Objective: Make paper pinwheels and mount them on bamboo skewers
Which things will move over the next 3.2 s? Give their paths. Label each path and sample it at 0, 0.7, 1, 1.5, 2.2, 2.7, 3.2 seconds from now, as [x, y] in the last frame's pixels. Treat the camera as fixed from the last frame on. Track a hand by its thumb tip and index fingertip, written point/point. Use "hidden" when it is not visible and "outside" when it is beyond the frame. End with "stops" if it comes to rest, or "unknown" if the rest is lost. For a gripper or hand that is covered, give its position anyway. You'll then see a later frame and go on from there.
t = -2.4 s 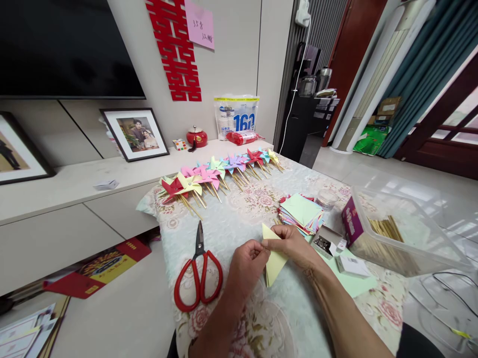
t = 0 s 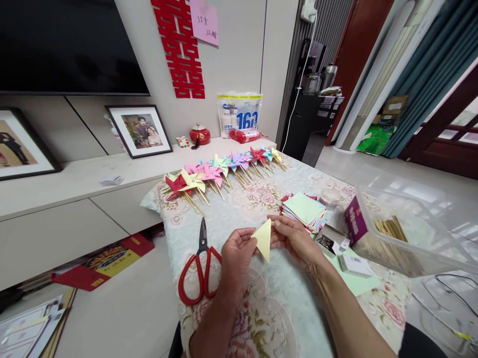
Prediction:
pale yellow paper square: [263, 240] [267, 242] [267, 241] [261, 229] [259, 226] [250, 226] [191, 277]
red-handled scissors: [203, 257] [203, 257] [203, 257] [203, 257] [203, 257] [203, 257] [199, 237]
left hand: [259, 238]/[255, 232] [261, 238]/[260, 242] [262, 238]/[261, 243] [258, 235]/[256, 240] [259, 236]/[255, 234] [250, 231]/[248, 233] [188, 282]/[185, 271]
right hand: [270, 223]/[267, 221] [264, 237]/[278, 242] [264, 235]/[278, 241] [263, 243]/[273, 248] [262, 238]/[271, 244] [257, 242]/[261, 245] [202, 290]/[197, 285]

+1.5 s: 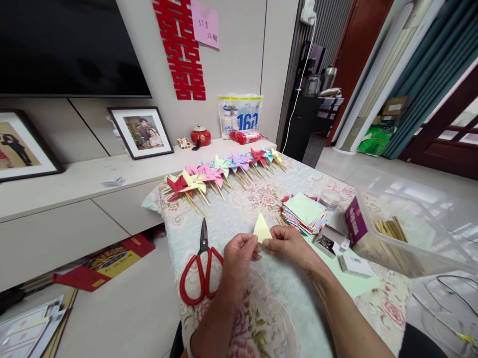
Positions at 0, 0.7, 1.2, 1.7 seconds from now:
pale yellow paper square: [261, 230] [259, 226] [250, 226] [193, 277]
red-handled scissors: [204, 257] [204, 257] [204, 257] [200, 237]
left hand: [258, 235]/[257, 240] [259, 236]/[256, 235] [251, 232]/[249, 234] [190, 281]/[186, 271]
right hand: [263, 243]/[273, 248] [262, 239]/[272, 244] [258, 243]/[261, 245] [203, 290]/[198, 285]

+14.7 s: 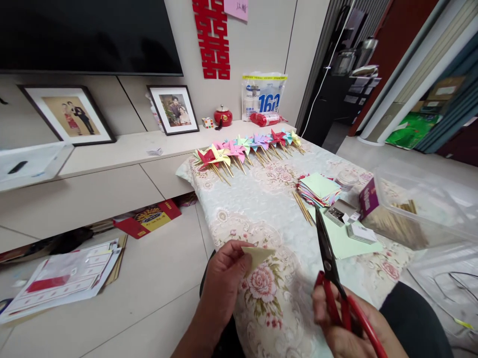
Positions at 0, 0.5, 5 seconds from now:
pale yellow paper square: [256, 257] [273, 264] [247, 262]
red-handled scissors: [335, 281] [299, 261] hidden
left hand: [254, 254]/[251, 249] [278, 272]/[271, 262] [246, 256]/[244, 253]
right hand: [322, 324]/[307, 301] [275, 281]/[282, 275] unknown

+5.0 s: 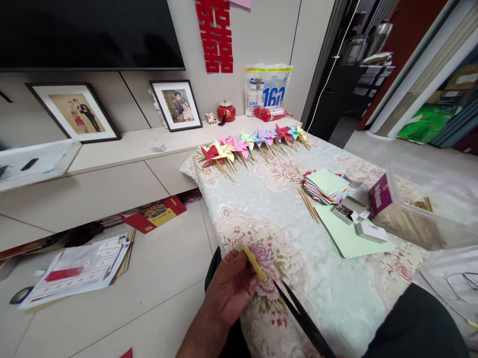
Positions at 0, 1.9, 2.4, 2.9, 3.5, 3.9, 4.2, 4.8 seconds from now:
pale yellow paper square: [251, 260] [259, 266] [255, 256] [281, 197] [288, 194] stops
red-handled scissors: hidden hidden [250, 216] [232, 208] stops
left hand: [251, 254]/[248, 250] [258, 257]/[257, 257] [251, 249]/[253, 257] [278, 190]/[271, 198] [290, 190]/[285, 197] [295, 192]/[289, 181] [295, 191]/[291, 183] [290, 193]/[286, 186]

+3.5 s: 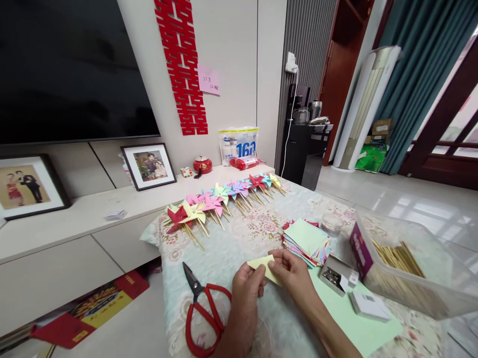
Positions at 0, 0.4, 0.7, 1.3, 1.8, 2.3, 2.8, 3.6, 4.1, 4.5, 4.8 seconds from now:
pale yellow paper square: [265, 266] [269, 265] [268, 266] [268, 268] [260, 265] [269, 269] [270, 272] [270, 277] [258, 272] [254, 267] [258, 270]
left hand: [266, 261]/[264, 269] [270, 269]/[264, 249] [270, 268]/[266, 252] [266, 270]/[262, 256] [260, 261]/[258, 257] [252, 254]/[263, 263] [257, 259]/[265, 266] [271, 267]/[267, 265] [258, 266]/[257, 256] [255, 264]/[251, 253] [260, 264]/[259, 250]
right hand: [266, 260]/[269, 255] [272, 258]/[271, 251] [270, 258]/[267, 252] [276, 246]/[260, 258] [270, 256]/[264, 257] [270, 260]/[269, 254] [270, 261]/[269, 255] [272, 263]/[268, 257] [280, 252]/[269, 250] [265, 274]/[262, 253] [272, 258]/[269, 258]

